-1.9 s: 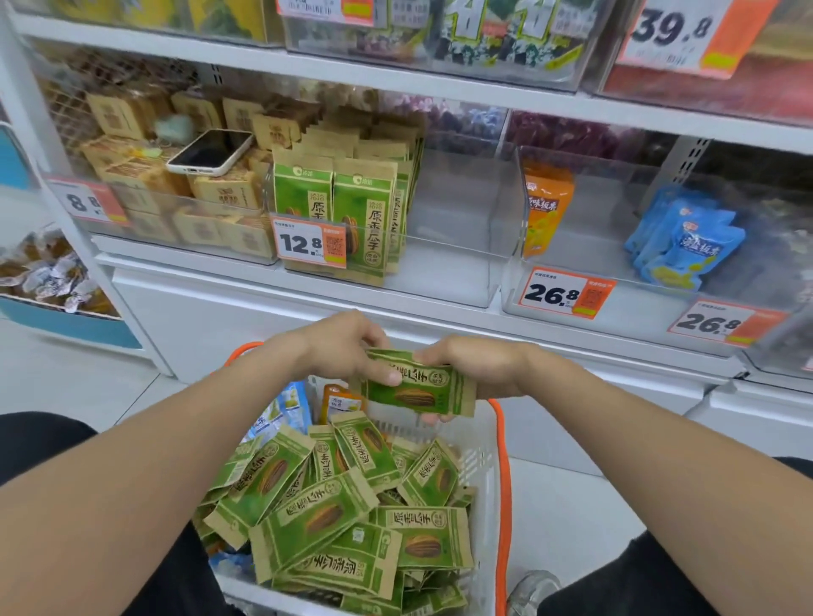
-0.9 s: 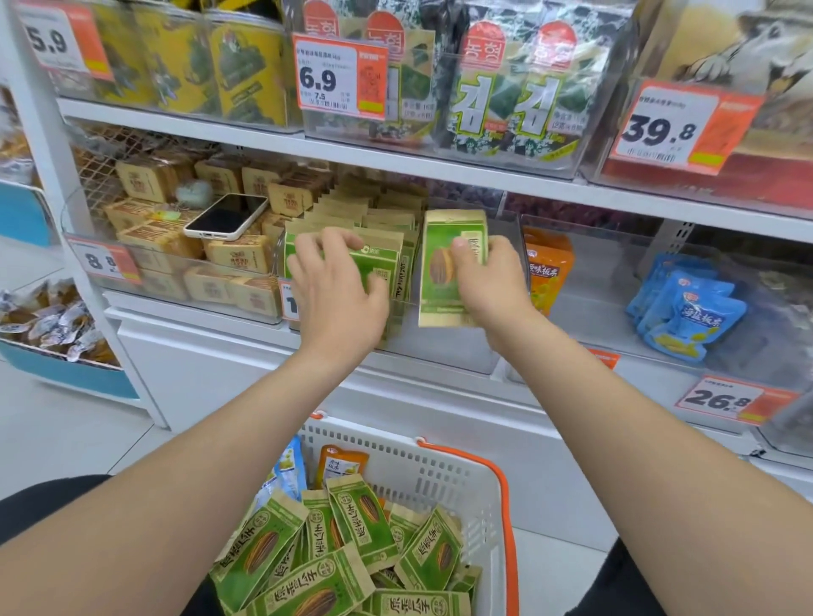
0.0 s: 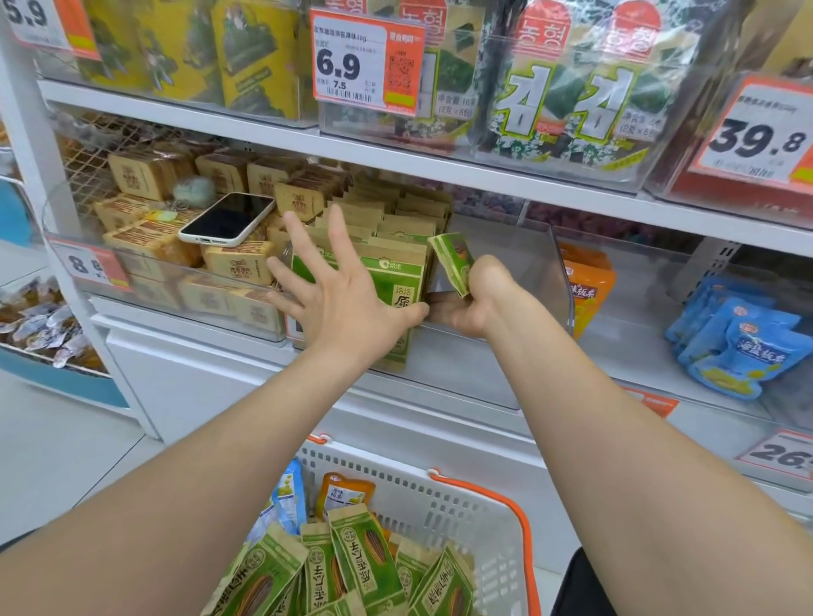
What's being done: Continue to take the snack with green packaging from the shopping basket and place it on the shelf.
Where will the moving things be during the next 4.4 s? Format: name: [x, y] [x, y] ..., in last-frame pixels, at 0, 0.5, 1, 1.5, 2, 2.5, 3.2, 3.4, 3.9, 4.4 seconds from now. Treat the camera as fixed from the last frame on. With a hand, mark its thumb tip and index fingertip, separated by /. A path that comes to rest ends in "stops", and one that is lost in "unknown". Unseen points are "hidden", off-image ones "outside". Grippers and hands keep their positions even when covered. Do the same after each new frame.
green sunflower seed packet: [451, 264] [474, 277] [462, 297] [420, 316] [385, 308] [394, 301] [384, 329] stops
left hand: [426, 303]/[333, 205] [387, 304]/[367, 240] [371, 299]/[378, 251] [378, 291]/[373, 236] [357, 299]/[328, 209] [436, 306]/[321, 214] [391, 323]/[364, 286] [420, 409]/[397, 410] [400, 588]/[376, 569] [391, 543]/[397, 528]
right hand: [471, 278]/[436, 275] [495, 264]/[484, 265] [491, 274]/[465, 252] [439, 313]/[428, 290] [400, 305]/[412, 328] [420, 295]/[397, 300] [459, 311]/[442, 323] [457, 450]/[460, 472] outside outside

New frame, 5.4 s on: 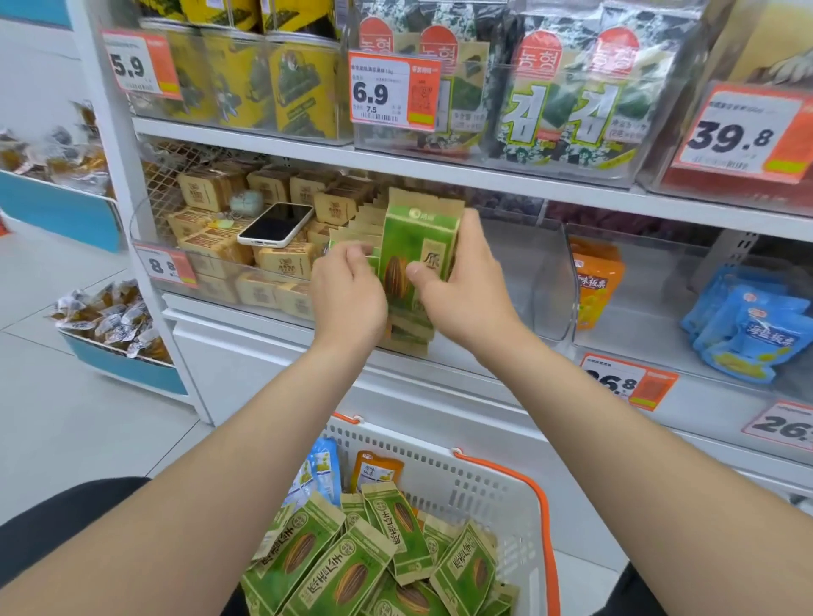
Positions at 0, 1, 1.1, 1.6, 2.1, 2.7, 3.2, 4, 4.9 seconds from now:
green sunflower seed packet: [418, 254] [365, 262] [366, 268] [343, 272] stops
green sunflower seed packet: hidden hidden hidden hidden hidden hidden hidden outside [421, 494]
left hand: [349, 248]/[375, 254] [338, 293]/[331, 245] [338, 278]/[338, 216] [381, 260]/[352, 235] [375, 282]/[340, 214] [418, 297]/[412, 237] [415, 322]/[416, 303] [394, 543]/[385, 546] [409, 568]/[410, 483]
right hand: [414, 263]/[431, 232] [359, 262]/[385, 233] [357, 275]/[382, 257] [416, 292]/[467, 231] [397, 284]/[427, 307] [461, 264]/[450, 265] [472, 269]/[452, 271] outside/[446, 596] [443, 480]/[439, 496]

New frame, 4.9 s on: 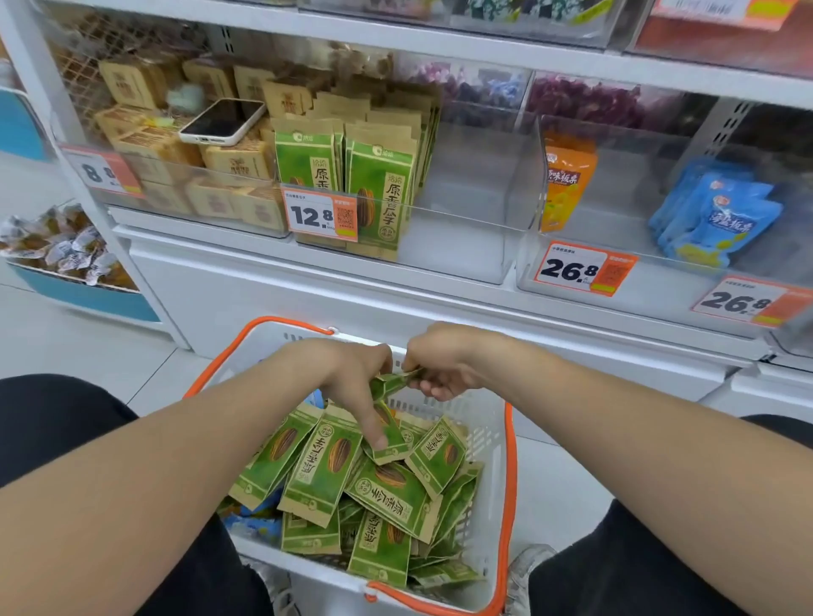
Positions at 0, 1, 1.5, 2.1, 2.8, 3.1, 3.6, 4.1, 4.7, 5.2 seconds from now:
green sunflower seed packet: [394, 382] [452, 195] [466, 171] [459, 146] [455, 135] stops
green sunflower seed packet: [324, 466] [324, 466] [324, 466] [324, 466] [324, 466] [324, 466] [324, 466] [325, 480] [340, 357] [395, 238]
left hand: [384, 442]/[384, 378] [388, 177]/[383, 173] [422, 191]/[389, 125] [413, 182]/[391, 128] [426, 185]/[389, 105] [393, 177]/[373, 144] [349, 342]/[352, 336] [338, 325]/[346, 327] [331, 317]/[336, 315] [369, 157]/[350, 169]
right hand: [415, 370]/[410, 382] [486, 138]/[474, 174] [463, 160]/[509, 142] [466, 144]/[492, 130] [457, 163]/[463, 160] [433, 156]/[440, 176] [398, 391]/[398, 393] [360, 467]/[298, 449] [342, 384]/[347, 325] [418, 198]/[426, 227]

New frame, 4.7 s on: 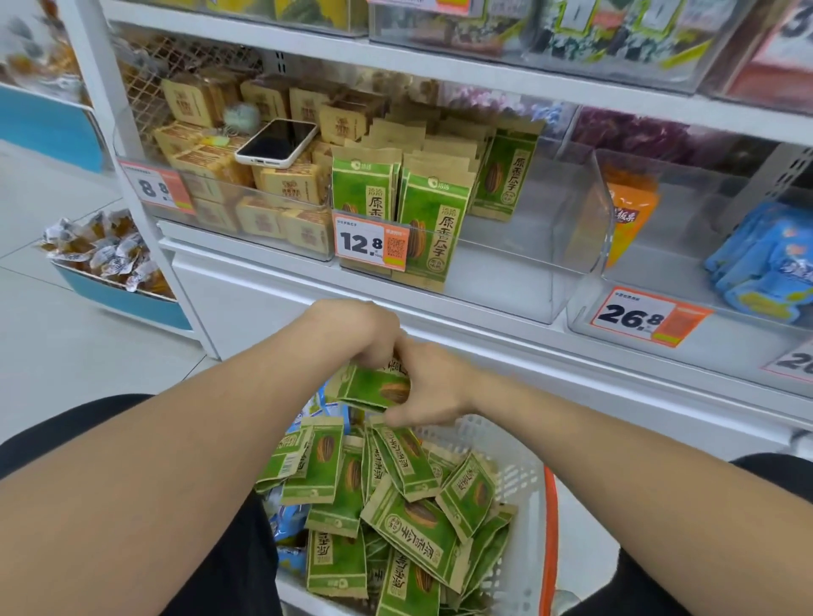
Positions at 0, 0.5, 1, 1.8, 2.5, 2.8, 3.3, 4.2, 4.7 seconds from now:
green sunflower seed packet: [375, 385] [441, 272] [476, 224] [513, 173] [502, 179] [504, 176] [502, 190] [500, 175] [503, 171]
left hand: [375, 348]/[377, 344] [433, 193]/[412, 203] [483, 175]/[470, 213] [471, 210]/[453, 164] [468, 213]/[455, 167] [468, 215]/[456, 167] [471, 217]/[457, 162] [474, 225]/[463, 176] [474, 227]/[464, 170]
right hand: [383, 420]/[389, 357] [480, 236]/[485, 265] [514, 175]/[499, 191] [527, 171]/[539, 170] [515, 189]/[539, 184] [521, 186]/[550, 181] [501, 186]/[520, 190] [494, 200]/[506, 194] [495, 204]/[490, 195]

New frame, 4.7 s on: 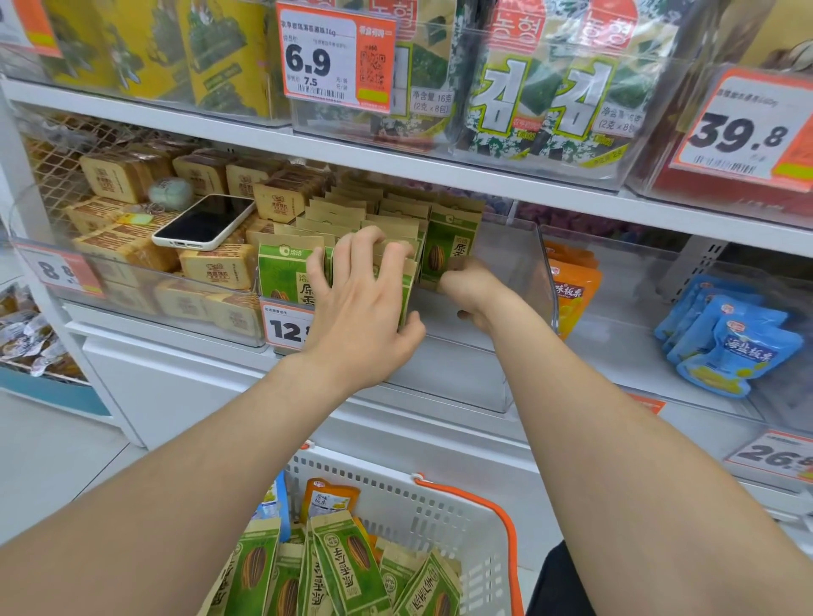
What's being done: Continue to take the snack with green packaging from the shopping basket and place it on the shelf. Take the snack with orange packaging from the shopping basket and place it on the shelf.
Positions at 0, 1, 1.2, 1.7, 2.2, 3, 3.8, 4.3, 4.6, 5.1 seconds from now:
orange snack pouch: [329, 500] [329, 500] [329, 500] [307, 511] [318, 514] [411, 409] [589, 306] [564, 310] stops
left hand: [412, 317]/[400, 258] [293, 458]/[281, 452] [281, 453]/[279, 445] [284, 429]/[294, 424] [288, 439]/[297, 437] [432, 455]/[397, 432] [555, 345]/[556, 313] [563, 341]/[543, 308] [563, 347]/[546, 310] [520, 364]/[529, 349]
right hand: [441, 282]/[437, 272] [368, 473]/[378, 489] [354, 488]/[353, 483] [343, 526]/[328, 513] [355, 505]/[356, 511] [446, 360]/[419, 364] [616, 300]/[615, 297] [584, 312]/[596, 302] [578, 318]/[595, 304] [576, 318]/[609, 317]

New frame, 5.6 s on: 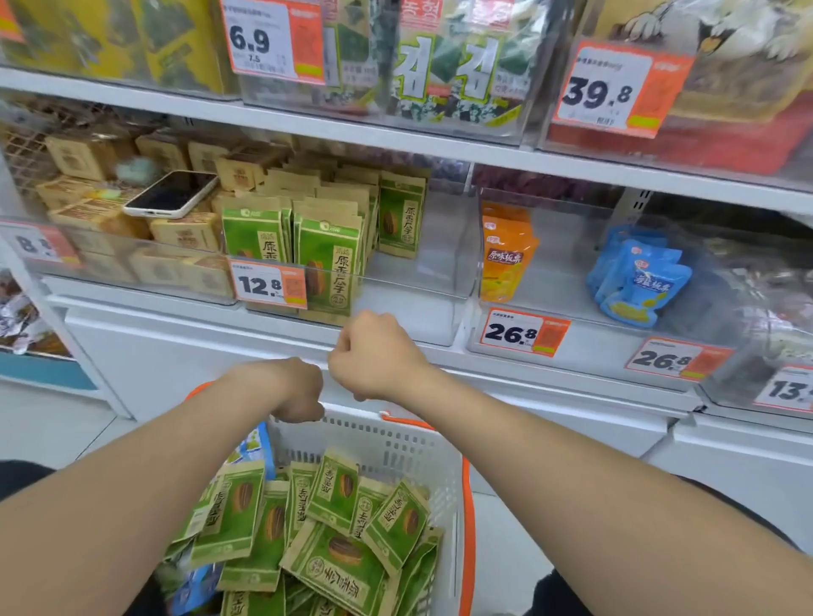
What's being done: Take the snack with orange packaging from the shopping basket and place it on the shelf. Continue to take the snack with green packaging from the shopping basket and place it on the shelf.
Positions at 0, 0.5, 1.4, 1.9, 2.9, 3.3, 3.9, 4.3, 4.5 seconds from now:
green sunflower seed packet: [334, 492] [324, 493] [325, 404] [374, 327] [397, 308] [411, 295] [420, 244] [417, 224] [411, 225]
left hand: [315, 407]/[291, 415] [283, 417]/[282, 426] [317, 401]/[313, 385] [357, 274]/[373, 290] [397, 246]/[379, 288] [409, 236]/[380, 298] [377, 207]/[381, 237] [364, 260]/[341, 204] [357, 258]/[329, 201]
right hand: [348, 360]/[353, 379] [332, 538]/[309, 499] [316, 363]/[323, 374] [383, 227]/[388, 261] [417, 196]/[434, 255] [422, 183]/[452, 237] [423, 193]/[430, 224] [418, 210]/[447, 203] [414, 228]/[446, 205]

